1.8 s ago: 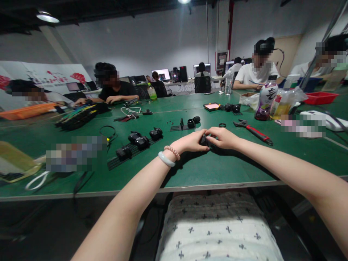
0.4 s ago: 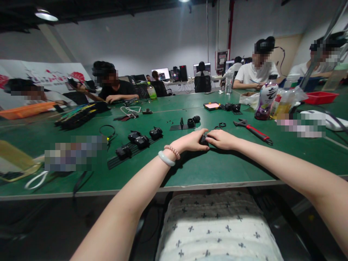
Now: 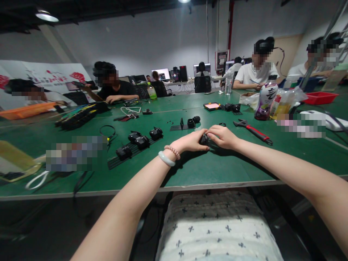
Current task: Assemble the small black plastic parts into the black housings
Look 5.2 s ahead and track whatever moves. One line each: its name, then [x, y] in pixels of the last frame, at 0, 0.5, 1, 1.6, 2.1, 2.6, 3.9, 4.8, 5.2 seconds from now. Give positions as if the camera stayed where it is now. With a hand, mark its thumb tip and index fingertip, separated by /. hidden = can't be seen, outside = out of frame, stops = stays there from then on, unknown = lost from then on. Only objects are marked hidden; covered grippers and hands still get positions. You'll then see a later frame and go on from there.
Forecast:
right hand: [209, 137]/[206, 137] [209, 139]/[205, 139] [209, 138]/[205, 139] [209, 138]/[205, 138] [209, 138]/[206, 139] [209, 137]/[206, 138] [210, 144]/[205, 138] [207, 136]/[206, 138] [210, 147]/[207, 136]

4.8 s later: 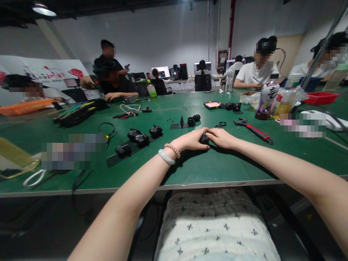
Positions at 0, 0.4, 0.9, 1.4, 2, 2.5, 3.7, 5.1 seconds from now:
right hand: [207, 135]/[206, 137] [210, 146]/[207, 135] [207, 141]/[206, 138] [206, 137]/[207, 138] [210, 145]/[206, 134] [207, 136]/[205, 138] [207, 138]/[206, 136] [207, 141]/[206, 138]

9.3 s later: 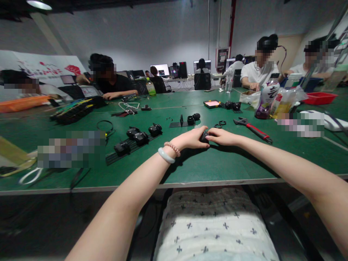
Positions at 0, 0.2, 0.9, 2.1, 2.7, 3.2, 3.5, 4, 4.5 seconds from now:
adjustable wrench with red and black handle: [252, 128] [252, 128] [252, 128] [252, 128] [252, 127] [253, 125] [251, 122] [233, 124] [231, 126]
right hand: [207, 139]/[206, 139] [207, 139]/[206, 139] [207, 139]/[206, 139] [220, 125]/[226, 118] [235, 123]/[241, 120] [243, 127]/[247, 124] [243, 122]/[247, 118] [230, 125]/[230, 120] [227, 128]/[226, 123]

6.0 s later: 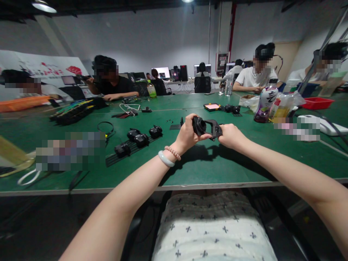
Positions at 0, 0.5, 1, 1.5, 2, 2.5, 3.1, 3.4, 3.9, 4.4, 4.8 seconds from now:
black plastic housing: [198, 126] [192, 121] [203, 142] [203, 142] [200, 130] [202, 131] [209, 136] [201, 128] [206, 133] [204, 132] [206, 136]
adjustable wrench with red and black handle: [226, 134] [225, 144] [230, 132] [226, 134] [227, 130] [222, 135] [226, 131] [223, 134] [221, 136] [229, 135] [229, 141]
left hand: [210, 138]/[197, 117] [200, 125]/[191, 116] [207, 139]/[211, 142] [207, 138]/[210, 139] [206, 129]/[206, 127] [211, 136]/[209, 128] [216, 148]/[212, 131] [212, 139]/[204, 125] [215, 148]/[209, 127] [215, 144]/[206, 126] [216, 148]/[209, 130]
right hand: [221, 136]/[219, 135] [220, 145]/[220, 147] [225, 135]/[221, 131] [221, 138]/[217, 133] [222, 133]/[218, 132] [213, 139]/[207, 132] [214, 129]/[213, 130] [210, 135]/[206, 127] [213, 138]/[209, 133] [210, 128]/[211, 132] [209, 136]/[210, 135]

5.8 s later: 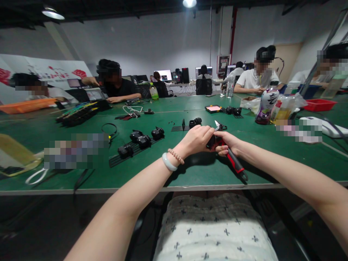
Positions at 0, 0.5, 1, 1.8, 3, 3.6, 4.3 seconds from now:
black plastic housing: [211, 141] [206, 134] [206, 139] [207, 141] [207, 136] [205, 135] [205, 133]
adjustable wrench with red and black handle: [229, 151] [227, 147] [225, 151] [224, 152] [231, 132] stops
left hand: [215, 146]/[214, 134] [214, 146]/[207, 127] [213, 149]/[209, 132] [212, 149]/[209, 134] [217, 146]/[213, 133] [213, 140]/[210, 131] [214, 140]/[209, 127]
right hand: [212, 134]/[215, 142] [212, 129]/[213, 136] [208, 139]/[215, 142] [209, 137]/[214, 143] [222, 133]/[224, 129] [223, 133]/[224, 129] [220, 134]/[223, 132]

